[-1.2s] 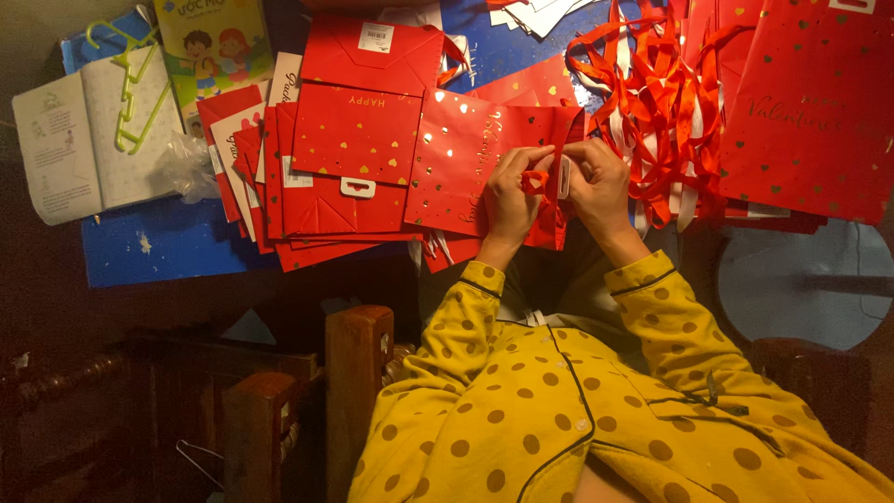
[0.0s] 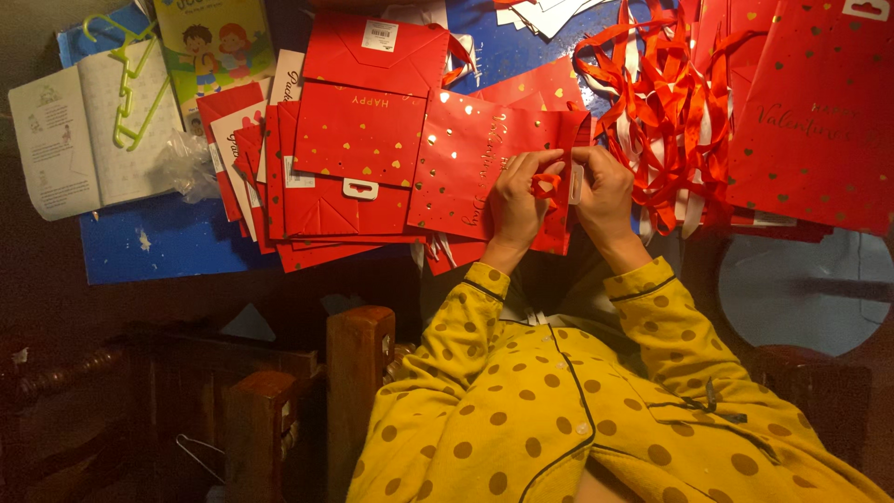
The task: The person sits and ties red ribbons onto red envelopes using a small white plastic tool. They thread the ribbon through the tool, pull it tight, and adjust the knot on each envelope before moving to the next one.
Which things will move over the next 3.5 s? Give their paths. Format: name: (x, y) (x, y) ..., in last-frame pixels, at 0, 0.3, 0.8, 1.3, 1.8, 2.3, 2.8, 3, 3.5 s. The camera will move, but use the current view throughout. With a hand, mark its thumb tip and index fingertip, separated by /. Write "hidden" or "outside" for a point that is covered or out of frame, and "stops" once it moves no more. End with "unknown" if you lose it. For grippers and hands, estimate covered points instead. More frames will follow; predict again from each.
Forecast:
red ribbon handle: (545, 183) (530, 178) (542, 213) (540, 211) (539, 213) (541, 208) (538, 202) stops
left hand: (559, 166)/(556, 155) (540, 165)/(531, 144) (557, 207)/(553, 186) (550, 212)/(545, 198) (552, 210)/(545, 201) (555, 206)/(543, 199) (546, 200)/(536, 194) (546, 200)/(535, 194) (547, 200)/(538, 187)
right hand: (570, 165)/(571, 155) (566, 162)/(567, 152) (571, 188)/(569, 155) (564, 217)/(565, 194) (564, 206)/(566, 194) (587, 178)/(580, 157) (555, 205)/(560, 188) stops

